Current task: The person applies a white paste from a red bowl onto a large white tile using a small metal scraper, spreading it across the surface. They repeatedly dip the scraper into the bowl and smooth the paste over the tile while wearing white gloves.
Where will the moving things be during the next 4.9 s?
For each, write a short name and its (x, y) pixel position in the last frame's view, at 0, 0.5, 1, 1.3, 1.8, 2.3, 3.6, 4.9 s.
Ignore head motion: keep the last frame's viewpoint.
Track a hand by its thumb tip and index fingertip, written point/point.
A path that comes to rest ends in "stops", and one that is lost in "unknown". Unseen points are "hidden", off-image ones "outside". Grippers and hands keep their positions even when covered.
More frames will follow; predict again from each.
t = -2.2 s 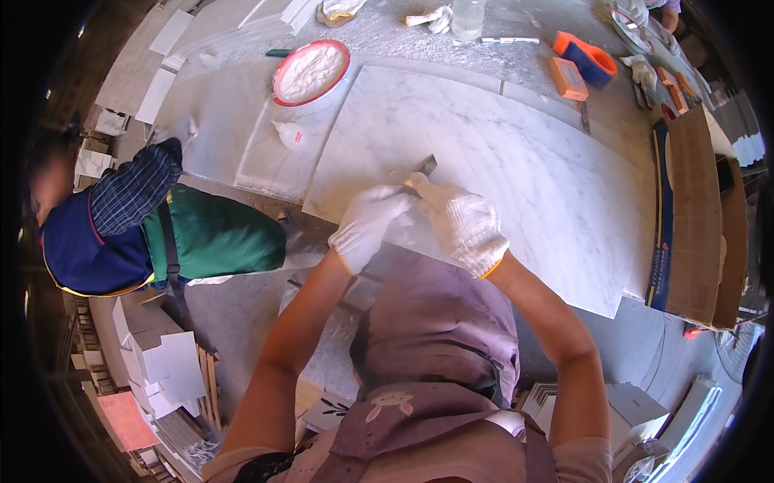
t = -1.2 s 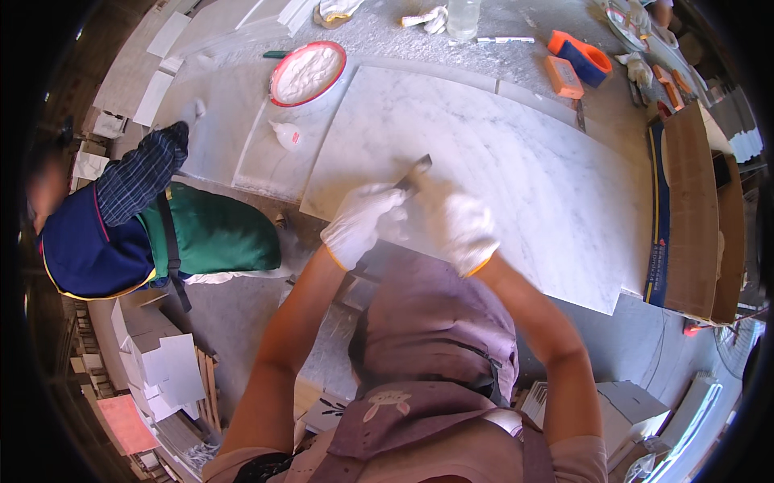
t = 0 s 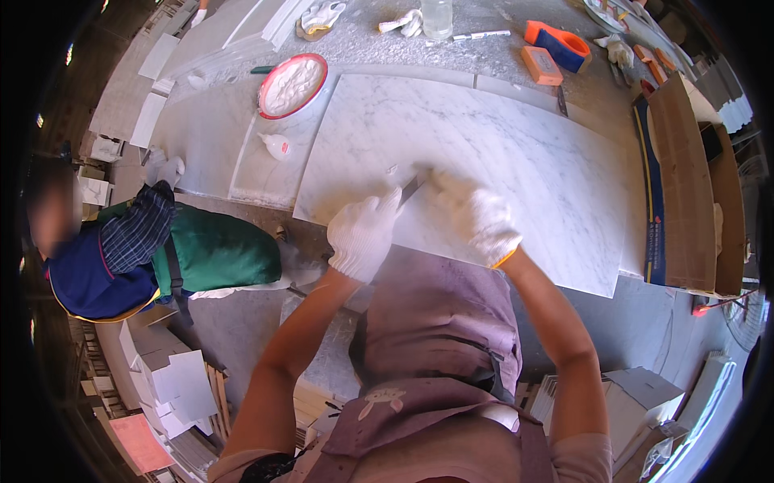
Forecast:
small metal scraper blade: (411, 187) (406, 176) (400, 164) (396, 156) (412, 171) (457, 208) (427, 212) (423, 220)
small metal scraper blade: (430, 163) (432, 175) (447, 171) (442, 179) (451, 184) (430, 209) hidden hidden
left hand: (390, 210)/(393, 191) (400, 199)/(399, 180) (386, 198)/(381, 183) (386, 187)/(380, 175) (395, 201)/(392, 194) (436, 240)/(443, 243) (414, 237)/(408, 222) (404, 243)/(391, 223)
right hand: (432, 211)/(428, 185) (444, 201)/(462, 158) (454, 198)/(474, 166) (449, 207)/(469, 172) (457, 215)/(480, 177) (442, 254)/(443, 226) (443, 241)/(427, 211) (438, 245)/(422, 219)

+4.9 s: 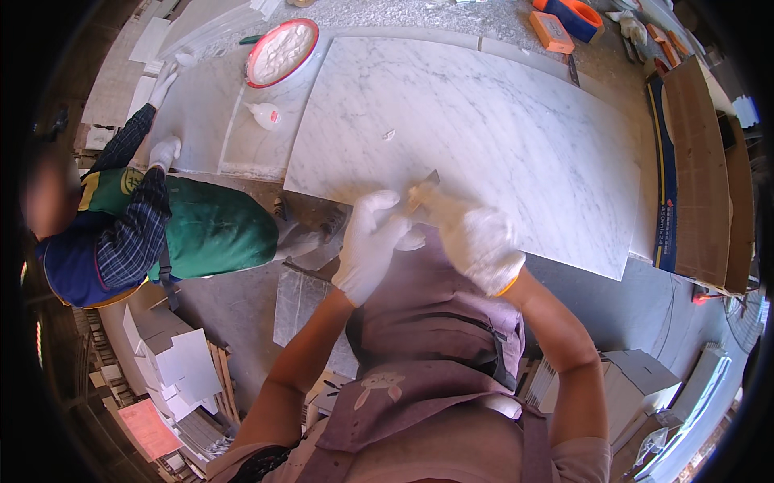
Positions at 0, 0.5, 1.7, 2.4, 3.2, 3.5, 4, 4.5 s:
small metal scraper blade: (423, 190) (419, 197) hidden (431, 184) hidden hidden (267, 56) hidden
small metal scraper blade: hidden hidden (470, 166) (487, 136) (507, 101) (394, 37) hidden hidden
left hand: (403, 215)/(389, 192) (407, 221)/(392, 205) (409, 208)/(405, 198) (412, 210)/(406, 198) (383, 165)/(381, 153) (344, 121)/(340, 113) (248, 60)/(252, 56) (294, 69)/(288, 68)
right hand: (439, 217)/(421, 188) (448, 206)/(425, 175) (471, 197)/(469, 164) (457, 216)/(446, 180) (497, 124)/(503, 102) (418, 52)/(418, 48) (320, 30)/(320, 26) (362, 39)/(374, 7)

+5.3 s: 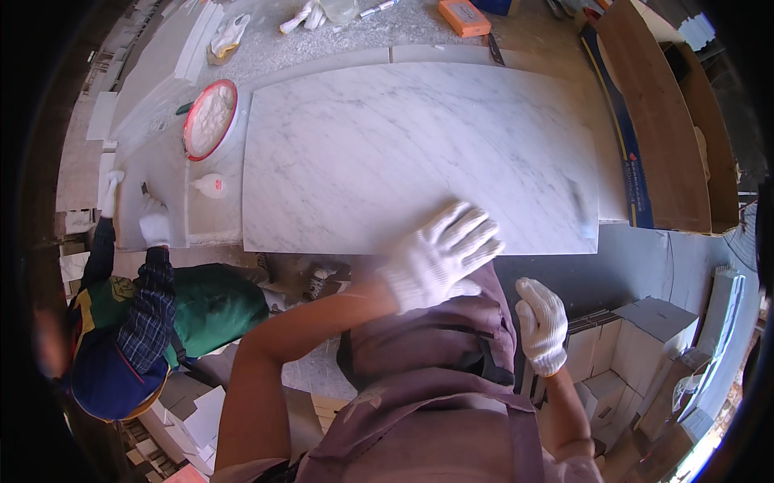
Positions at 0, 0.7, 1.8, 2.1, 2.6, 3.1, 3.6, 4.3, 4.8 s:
left hand: (466, 277)/(483, 229) (359, 221)/(345, 172) (446, 327)/(453, 289) (412, 285)/(423, 261) (381, 229)/(368, 179) (498, 331)/(519, 291) (397, 139)/(390, 94) (537, 239)/(564, 203) (535, 209)/(547, 190)
right hand: (524, 302)/(522, 285) (549, 274)/(544, 260) (514, 222)/(540, 186) (409, 261)/(419, 206) (506, 291)/(498, 275) (504, 293)/(499, 278) (560, 248)/(542, 244) (529, 245)/(513, 239) (601, 324)/(590, 318)

